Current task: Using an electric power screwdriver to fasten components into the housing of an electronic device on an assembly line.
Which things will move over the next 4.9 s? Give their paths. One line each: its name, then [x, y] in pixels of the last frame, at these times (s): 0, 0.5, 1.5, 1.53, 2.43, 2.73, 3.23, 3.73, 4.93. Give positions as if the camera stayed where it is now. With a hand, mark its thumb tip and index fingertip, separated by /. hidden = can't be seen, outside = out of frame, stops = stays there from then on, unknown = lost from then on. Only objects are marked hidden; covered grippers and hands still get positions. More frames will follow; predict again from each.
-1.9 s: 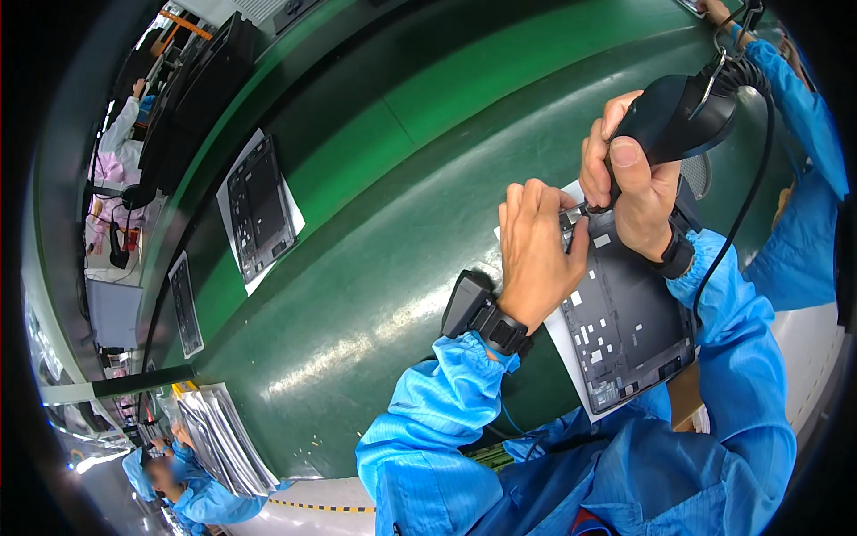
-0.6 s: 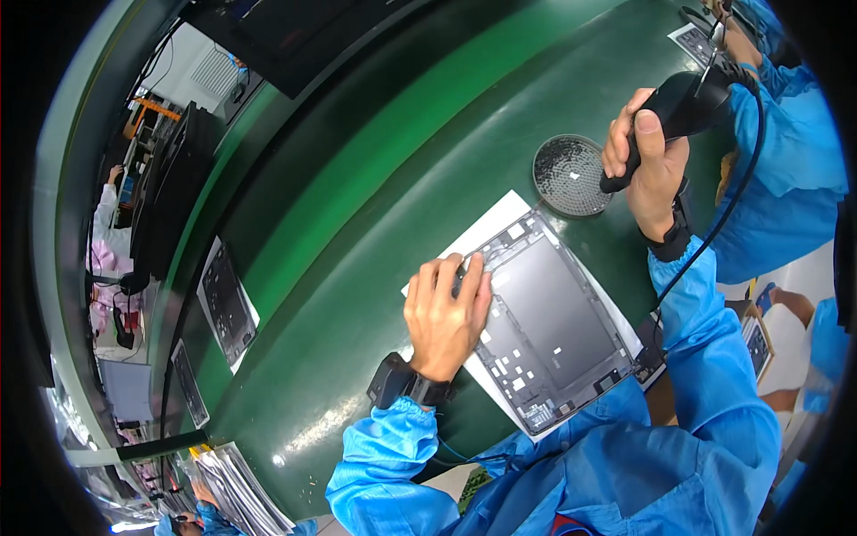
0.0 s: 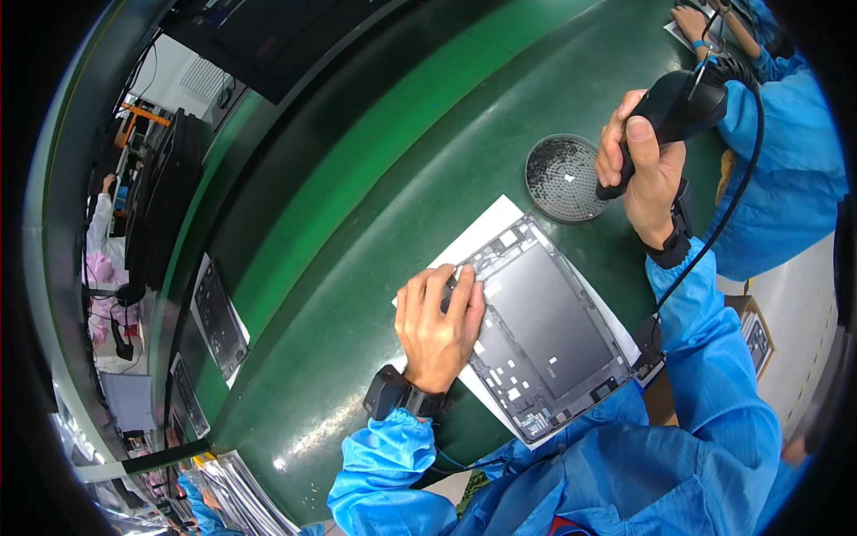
black electric screwdriver: [662, 121] [660, 130] [328, 289] [332, 288] [336, 311] [339, 315] [343, 315] [363, 304] [486, 233]
dark tablet housing on white sheet: [538, 327] [539, 328] [543, 338] [544, 338] [547, 341] [548, 342] [547, 342] [549, 344] [536, 318]
left hand: [473, 287]/[471, 271] [474, 287]/[472, 270] [469, 283]/[440, 260] [469, 284]/[440, 259] [474, 282]/[445, 261] [476, 280]/[446, 261] [477, 282]/[448, 259] [478, 281]/[448, 262] [460, 304]/[450, 283]
right hand: [632, 113]/[612, 127] [635, 117]/[617, 130] [387, 243]/[390, 213] [388, 241]/[392, 213] [387, 258]/[400, 253] [395, 265]/[401, 233] [394, 271]/[405, 234] [399, 261]/[413, 259] [614, 376]/[600, 372]

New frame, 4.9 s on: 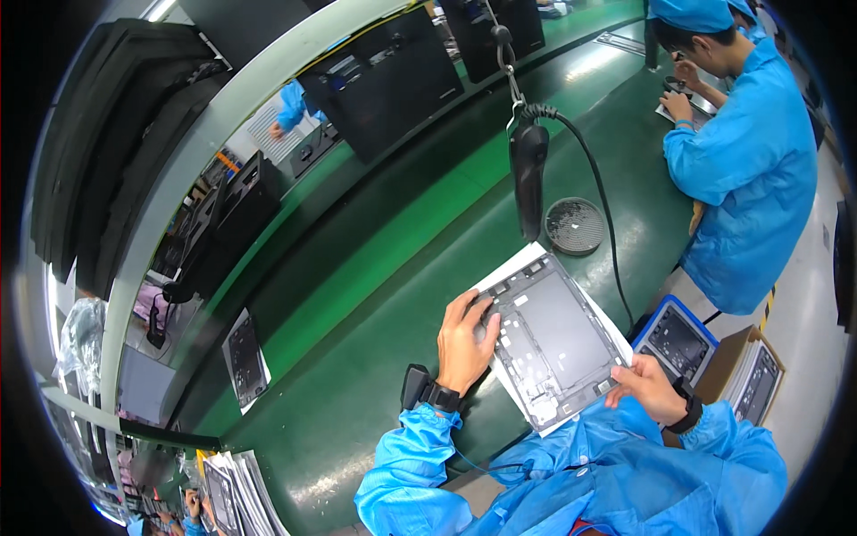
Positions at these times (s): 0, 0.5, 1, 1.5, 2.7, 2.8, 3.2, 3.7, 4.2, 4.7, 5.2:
dark tablet housing on white sheet: [549, 338] [408, 256] [271, 321] stops
dark tablet housing on white sheet: [757, 383] [757, 383] [757, 383] [757, 383] [757, 383] [773, 415] [766, 411] [770, 410] [567, 451] [319, 393] [330, 296]
left hand: [491, 315]/[485, 300] [385, 300]/[373, 296] [406, 300]/[394, 290] [431, 303]/[409, 292] [590, 430]/[577, 433] [596, 422]/[585, 425] [600, 419]/[588, 420] [643, 442]/[640, 437] outside/[583, 531] [402, 528]/[388, 434] [300, 296]/[300, 286]
right hand: [614, 369]/[603, 373] [456, 263]/[451, 265] [476, 340]/[460, 325] [505, 366]/[483, 349] [733, 463]/[723, 468] [730, 459]/[720, 463] [729, 459]/[723, 461] [735, 457]/[738, 451] [662, 455]/[653, 405] [452, 401]/[441, 356] [534, 450]/[525, 462]

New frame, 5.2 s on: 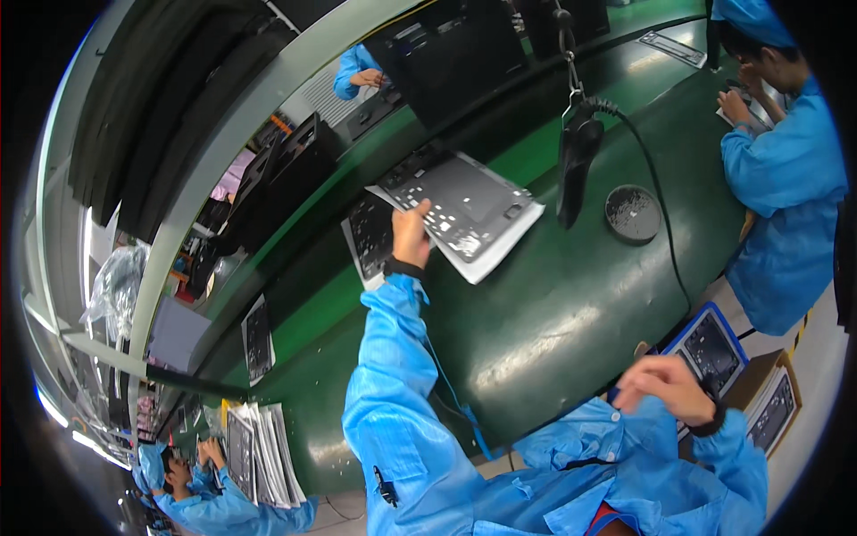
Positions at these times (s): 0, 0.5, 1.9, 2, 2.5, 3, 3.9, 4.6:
dark tablet housing on white sheet: [458, 204] [528, 142] [468, 177] stops
dark tablet housing on white sheet: [773, 411] [773, 411] [772, 428] [773, 426] [773, 424] [778, 447] [502, 313] [555, 126]
left hand: [429, 200]/[428, 191] [508, 131]/[504, 126] [683, 324]/[679, 327] [682, 327]/[680, 328] [683, 332]/[682, 332] [695, 416]/[707, 409] [469, 338]/[468, 315] [525, 127]/[527, 127]
right hand: [636, 378]/[624, 388] [757, 455]/[752, 453] [734, 468]/[731, 465] [736, 469]/[734, 465] [754, 449]/[749, 453] [752, 490]/[754, 481] [642, 363]/[619, 344] [708, 221]/[700, 225]

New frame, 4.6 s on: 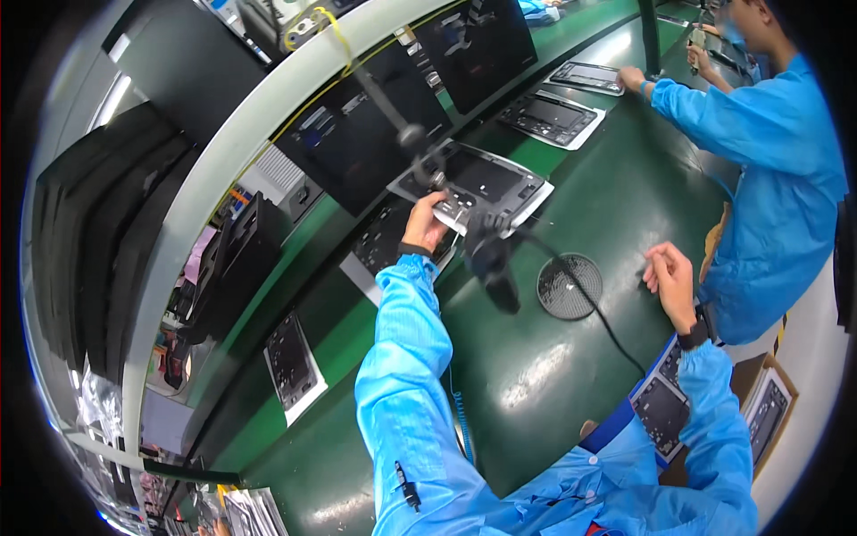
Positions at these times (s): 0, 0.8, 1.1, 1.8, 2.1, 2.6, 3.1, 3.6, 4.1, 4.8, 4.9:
black electric screwdriver: [490, 257] [490, 257] [490, 257] [490, 257] [490, 257] [490, 257] [490, 257] [537, 231] [600, 189] [607, 183] [600, 184]
dark tablet housing on white sheet: [550, 117] [550, 117] [550, 117] [550, 117] [559, 124] [533, 154] [517, 215] [518, 360] [536, 358] [574, 310] [572, 306]
left hand: [443, 193]/[446, 192] [486, 232]/[484, 224] [504, 331]/[504, 323] [516, 345]/[515, 340] [521, 343]/[519, 338] [523, 222]/[546, 219] [495, 242]/[497, 233] [521, 406]/[514, 389] [512, 338]/[500, 319] [535, 319]/[530, 308] [534, 320]/[530, 309]
right hand: [654, 250]/[646, 256] [663, 254]/[658, 260] [659, 250]/[655, 256] [576, 169]/[577, 151] [566, 151]/[563, 145] [559, 186]/[554, 171] [618, 244]/[591, 172] [565, 206]/[535, 179] [607, 164]/[597, 164] [619, 177]/[609, 182] [615, 182]/[606, 191]

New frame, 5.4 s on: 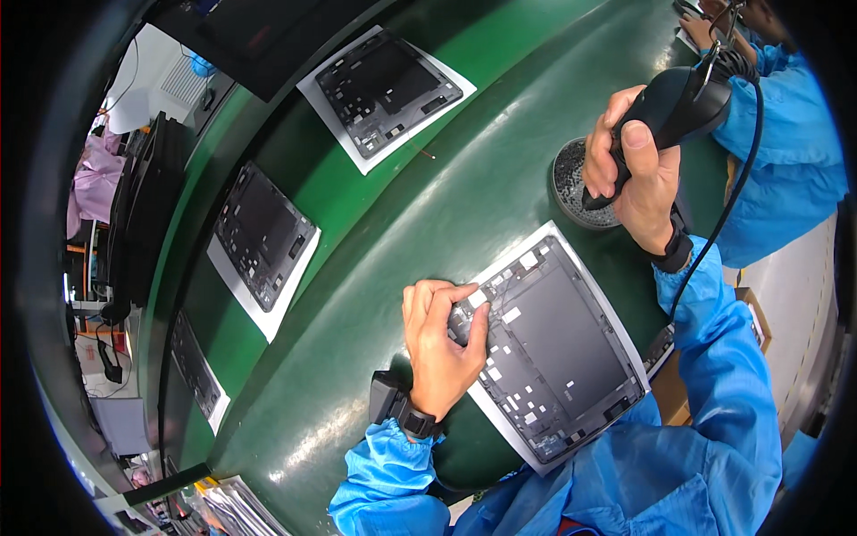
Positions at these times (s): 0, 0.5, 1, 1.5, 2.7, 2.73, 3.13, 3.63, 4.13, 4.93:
black electric screwdriver: [662, 123] [679, 132] [585, 222] [573, 214] [573, 226] [572, 227] [575, 222] [578, 230] [725, 133] [707, 135]
dark tablet housing on white sheet: [552, 346] [547, 363] [537, 385] hidden [542, 382] [542, 382] [543, 383] [544, 390] [565, 369] [577, 359]
left hand: [479, 308]/[471, 292] [486, 302]/[476, 289] [494, 298]/[482, 285] unknown
right hand: [630, 115]/[610, 128] [659, 124]/[620, 109] [512, 252]/[497, 224] [515, 255]/[499, 214] [502, 278]/[499, 233] [501, 285]/[497, 230] [497, 255]/[504, 243] [492, 279]/[499, 230] [703, 113]/[678, 110] [680, 119]/[659, 117]

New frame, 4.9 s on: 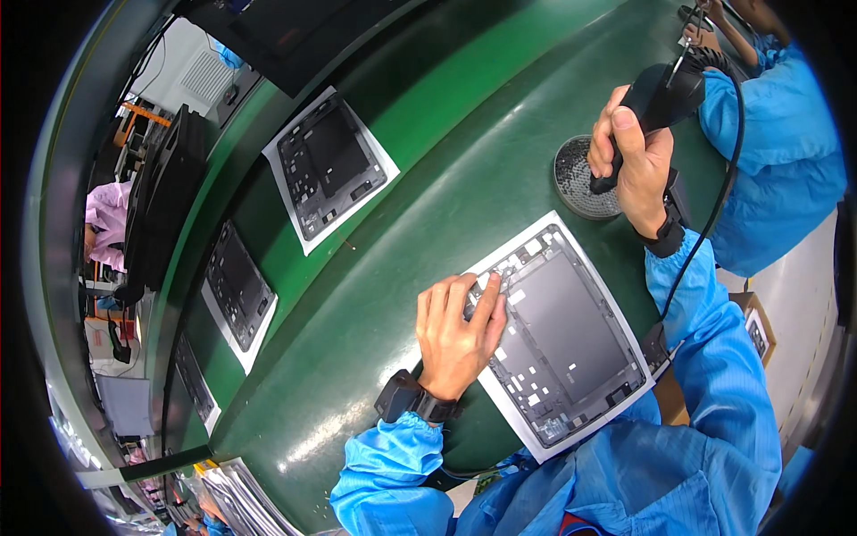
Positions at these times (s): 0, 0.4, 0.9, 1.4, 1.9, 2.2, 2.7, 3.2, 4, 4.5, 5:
black electric screwdriver: [648, 118] [657, 117] [666, 116] [537, 189] [532, 194] [530, 201] [526, 207] [524, 210] [528, 206] [529, 214] [623, 23]
dark tablet housing on white sheet: [560, 335] [560, 336] [560, 338] [552, 357] [552, 357] [550, 358] [549, 358] [549, 358] [550, 360] [551, 361] [561, 344]
left hand: [494, 300]/[498, 277] [497, 299]/[501, 277] [497, 297]/[501, 275] [492, 290]/[466, 263] [499, 284]/[472, 267] [500, 284]/[473, 271] [498, 285]/[471, 254] [498, 284]/[468, 255] unknown
right hand: [617, 106]/[602, 110] [622, 106]/[605, 115] [629, 108]/[611, 119] [450, 250]/[456, 237] [443, 260]/[440, 225] [438, 273]/[439, 233] [429, 291]/[434, 241] [423, 299]/[432, 241] [424, 279]/[442, 273] [428, 302]/[438, 247] [780, 156]/[751, 117]

